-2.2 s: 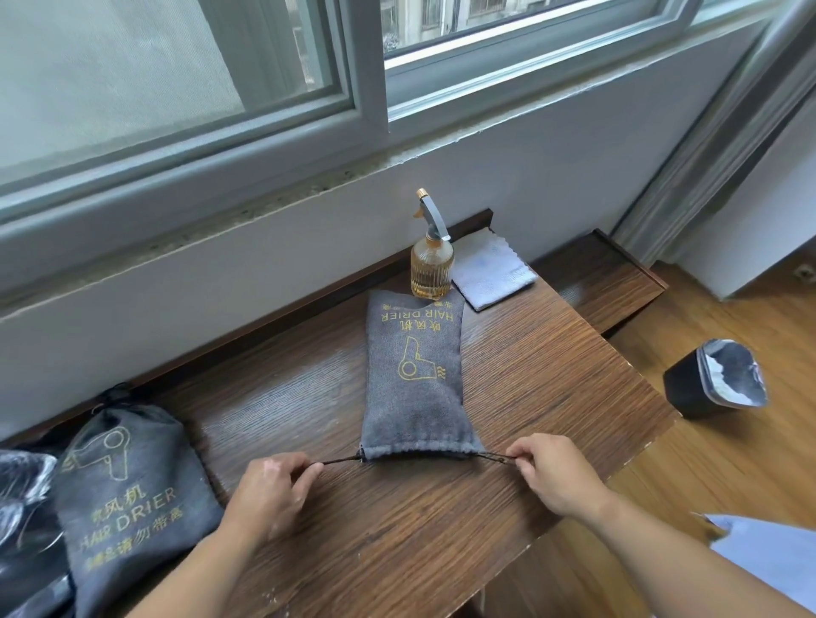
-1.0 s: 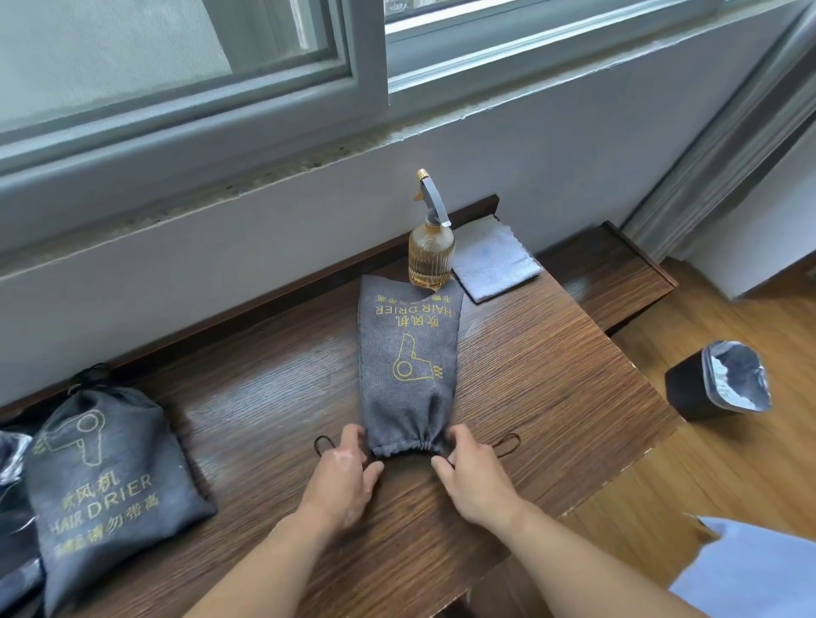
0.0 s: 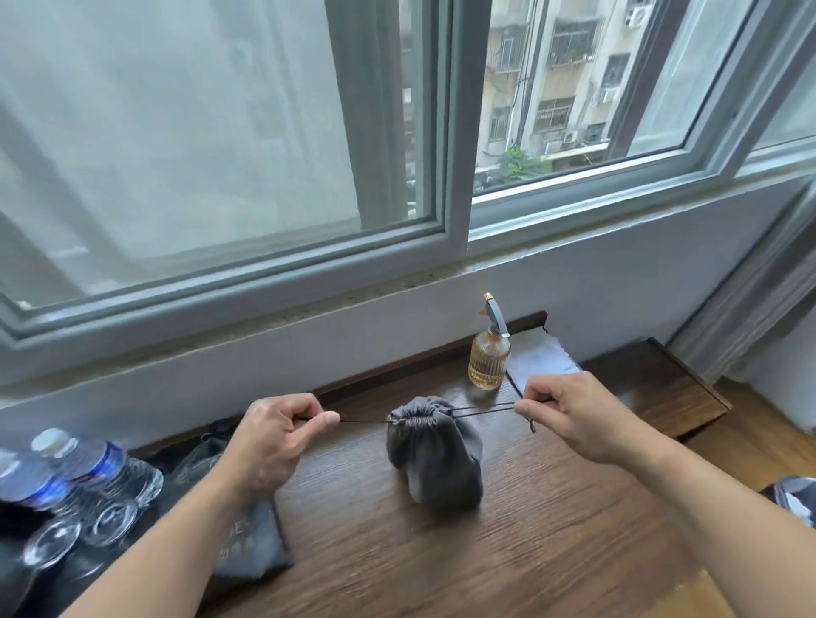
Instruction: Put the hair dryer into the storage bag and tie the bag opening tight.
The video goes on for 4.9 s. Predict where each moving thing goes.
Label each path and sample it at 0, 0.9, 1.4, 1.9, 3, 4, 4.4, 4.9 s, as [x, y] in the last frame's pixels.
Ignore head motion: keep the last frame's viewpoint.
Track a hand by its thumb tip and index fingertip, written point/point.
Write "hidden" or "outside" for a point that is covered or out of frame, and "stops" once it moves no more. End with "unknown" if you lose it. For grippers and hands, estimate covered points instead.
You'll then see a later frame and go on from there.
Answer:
gray drawstring hair dryer bag: [436, 454] [351, 504] [352, 510] [362, 507] [382, 505] [384, 523] [391, 528] [376, 529]
left hand: [337, 414]/[313, 438] [296, 433]/[294, 445] [285, 463]/[281, 485] [345, 470]/[350, 447] [384, 461]/[378, 458] [393, 486]/[392, 484] [388, 509]/[390, 494] [368, 488]/[365, 462]
right hand: [514, 404]/[542, 421] [428, 436]/[414, 414] [350, 472]/[342, 444] [378, 480]/[363, 436] [387, 466]/[384, 476] [369, 474]/[369, 470] [376, 467]/[377, 469] [386, 498]/[378, 496]

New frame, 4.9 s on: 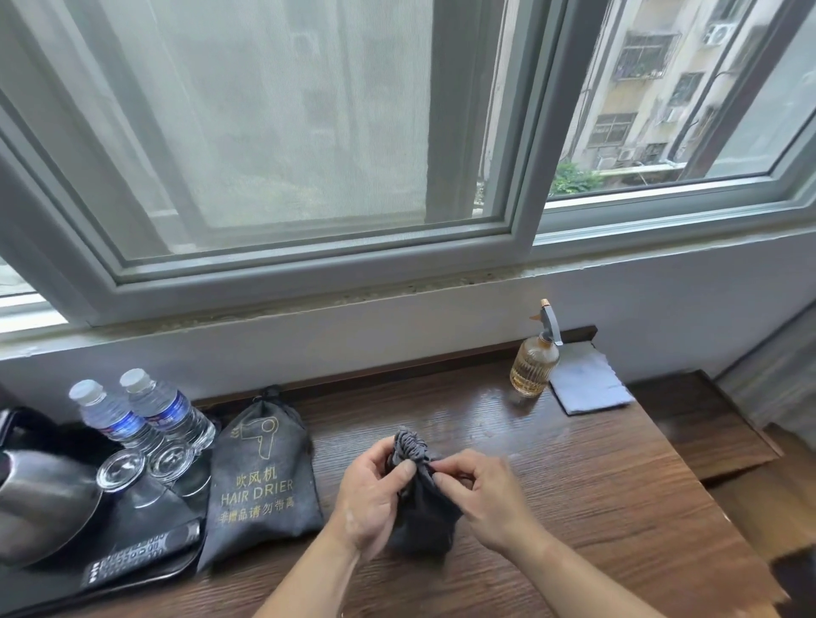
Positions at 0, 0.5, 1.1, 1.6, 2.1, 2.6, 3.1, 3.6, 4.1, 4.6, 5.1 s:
gray drawstring hair dryer bag: [420, 507] [417, 502] [419, 514] [439, 511] [437, 539] [440, 529] [441, 531] [434, 532] [441, 528] [440, 530] [433, 532]
left hand: [417, 467]/[415, 442] [423, 449]/[409, 458] [403, 487]/[411, 497] [437, 479]/[440, 477] [457, 492]/[458, 493] [450, 490]/[451, 491] [451, 495]/[452, 501] [447, 487]/[446, 495] [437, 489]/[436, 499] [442, 496]/[440, 508] [440, 512]/[433, 518]
right hand: [432, 480]/[427, 476] [426, 468]/[418, 473] [430, 473]/[428, 462] [442, 474]/[441, 480] [458, 505]/[455, 516] [471, 523]/[473, 520] [470, 531]/[467, 521] [449, 521]/[449, 533] [474, 492]/[478, 508] [484, 424]/[480, 422] [467, 424]/[471, 437]

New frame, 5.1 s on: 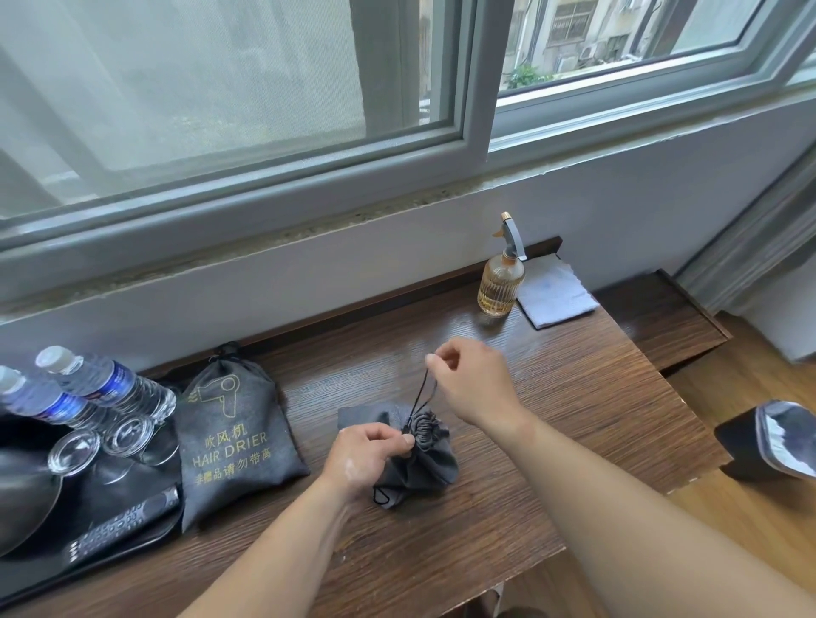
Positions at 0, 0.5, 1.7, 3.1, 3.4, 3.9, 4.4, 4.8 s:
gray drawstring hair dryer bag: [408, 461] [395, 462] [394, 469] [402, 471] [406, 473] [402, 467] [400, 444] [409, 466]
left hand: [415, 441]/[407, 448] [414, 446]/[401, 442] [398, 445]/[395, 446] [401, 443]/[411, 445] [410, 455]/[412, 464] [412, 462]/[411, 468] [415, 465]/[420, 481] [401, 435]/[397, 443]
right hand: [432, 352]/[438, 365] [420, 457]/[411, 439] [408, 454]/[402, 439] [408, 440]/[410, 447] [411, 440]/[414, 445] [417, 444]/[423, 440] [413, 468]/[418, 461] [438, 469]/[441, 477]

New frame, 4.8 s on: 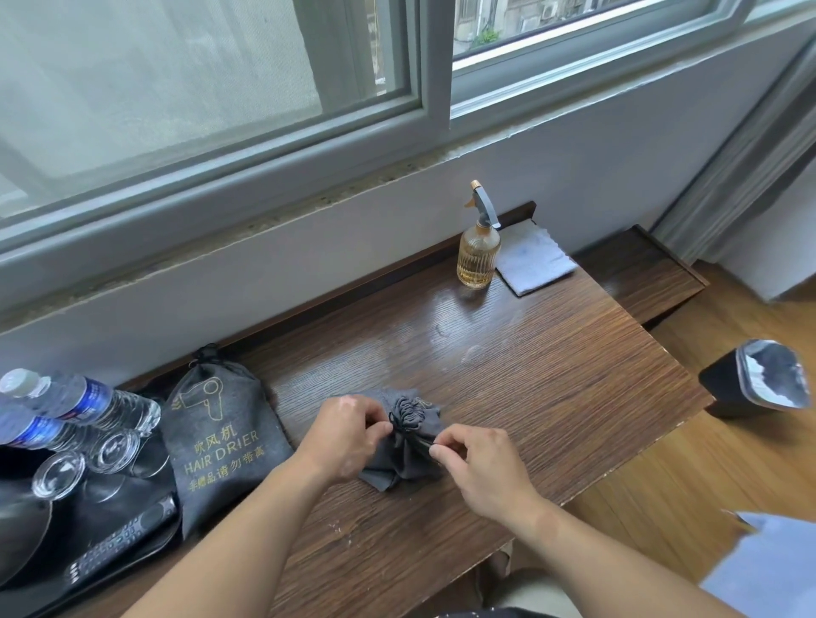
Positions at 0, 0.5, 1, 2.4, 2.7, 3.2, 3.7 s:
gray drawstring hair dryer bag: [402, 446] [406, 444] [379, 434] [346, 410] [328, 414] [323, 407] [318, 397]
left hand: [390, 416]/[387, 425] [392, 422]/[382, 435] [327, 438]/[331, 432] [317, 406]/[326, 394] [340, 428]/[313, 424] [306, 433]/[313, 428] [302, 475]/[300, 474]
right hand: [430, 445]/[434, 452] [451, 440]/[462, 448] [400, 436]/[411, 380] [368, 402]/[360, 376] [352, 436]/[341, 393] [365, 463]/[340, 396] [382, 425]/[387, 392]

